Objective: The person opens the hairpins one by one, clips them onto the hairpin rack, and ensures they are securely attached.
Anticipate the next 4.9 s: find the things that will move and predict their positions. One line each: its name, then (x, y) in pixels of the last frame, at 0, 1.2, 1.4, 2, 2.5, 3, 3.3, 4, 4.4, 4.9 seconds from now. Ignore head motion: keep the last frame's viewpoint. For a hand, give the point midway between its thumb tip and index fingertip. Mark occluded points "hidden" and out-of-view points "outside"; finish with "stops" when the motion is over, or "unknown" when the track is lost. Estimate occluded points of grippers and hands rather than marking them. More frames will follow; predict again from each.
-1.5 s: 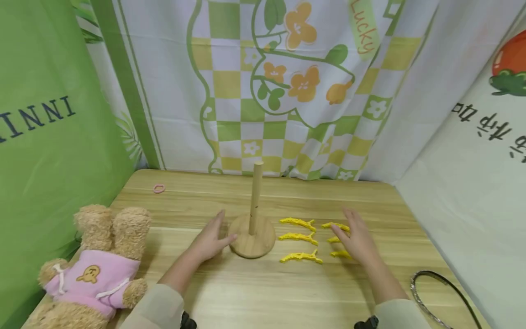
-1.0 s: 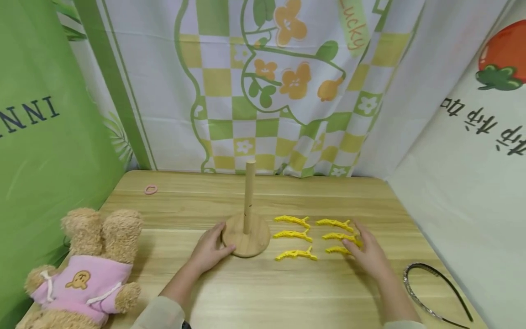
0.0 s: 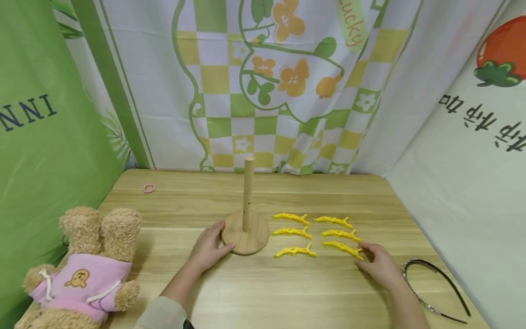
yellow hair clip: (343, 247) (289, 214) (280, 210) (254, 215) (249, 221) stops
right hand: (358, 249) (307, 215) (298, 213) (270, 214) (265, 218) (262, 220) (264, 219) (281, 216) (317, 220) (350, 227)

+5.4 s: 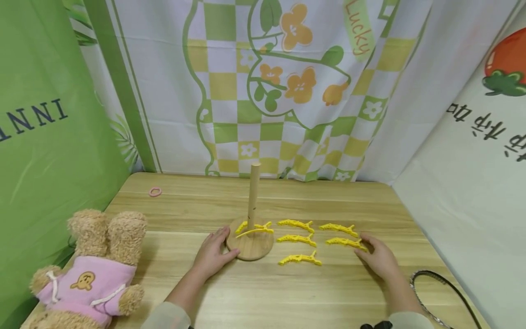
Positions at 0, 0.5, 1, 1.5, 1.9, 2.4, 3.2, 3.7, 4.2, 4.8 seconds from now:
yellow hair clip: (346, 241) (341, 241) (323, 225) (289, 213) (263, 215) (256, 220) stops
right hand: (358, 240) (358, 243) (339, 225) (305, 216) (279, 215) (272, 219) (271, 220) (310, 217) (344, 221) (351, 226)

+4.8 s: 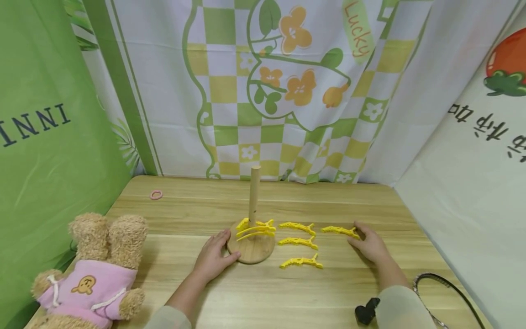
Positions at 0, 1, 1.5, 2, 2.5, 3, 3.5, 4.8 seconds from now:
yellow hair clip: (340, 230) (332, 213) (303, 207) (272, 214) (256, 215) stops
right hand: (353, 228) (346, 218) (318, 214) (286, 216) (274, 217) (272, 217) (275, 213) (316, 252)

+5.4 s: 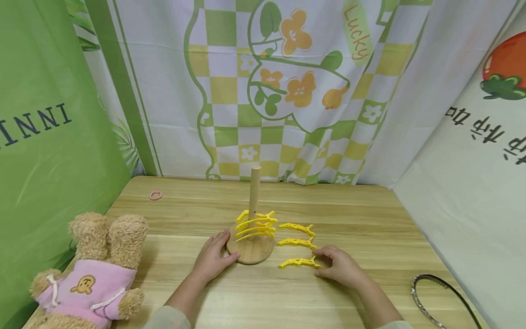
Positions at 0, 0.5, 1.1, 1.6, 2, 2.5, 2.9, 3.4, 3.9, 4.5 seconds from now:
yellow hair clip: (299, 262) (298, 254) (298, 219) (282, 206) (264, 206) (257, 208) stops
right hand: (315, 261) (316, 258) (318, 222) (302, 207) (284, 205) (277, 206) (277, 207) (289, 206) (309, 226) (313, 238)

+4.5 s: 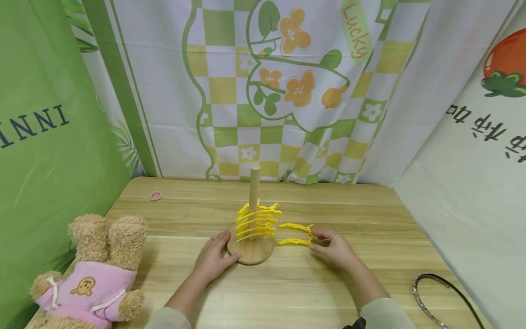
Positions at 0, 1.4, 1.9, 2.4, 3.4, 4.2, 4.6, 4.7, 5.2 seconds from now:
yellow hair clip: (297, 241) (303, 226) (304, 197) (281, 196) (257, 202) stops
right hand: (313, 238) (321, 229) (321, 202) (301, 198) (276, 199) (280, 198) (298, 200) (303, 204) (313, 221)

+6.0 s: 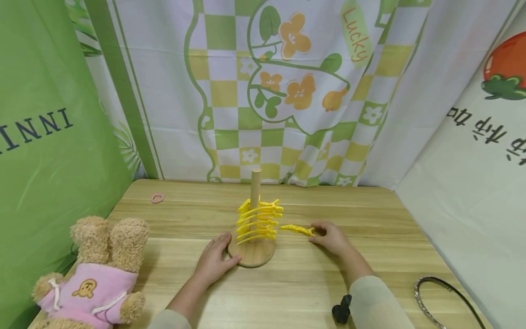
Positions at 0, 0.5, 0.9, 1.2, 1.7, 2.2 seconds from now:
yellow hair clip: (298, 229) (299, 208) (298, 196) (292, 190) (279, 192) (260, 195)
right hand: (312, 230) (316, 212) (316, 196) (313, 190) (297, 190) (280, 193)

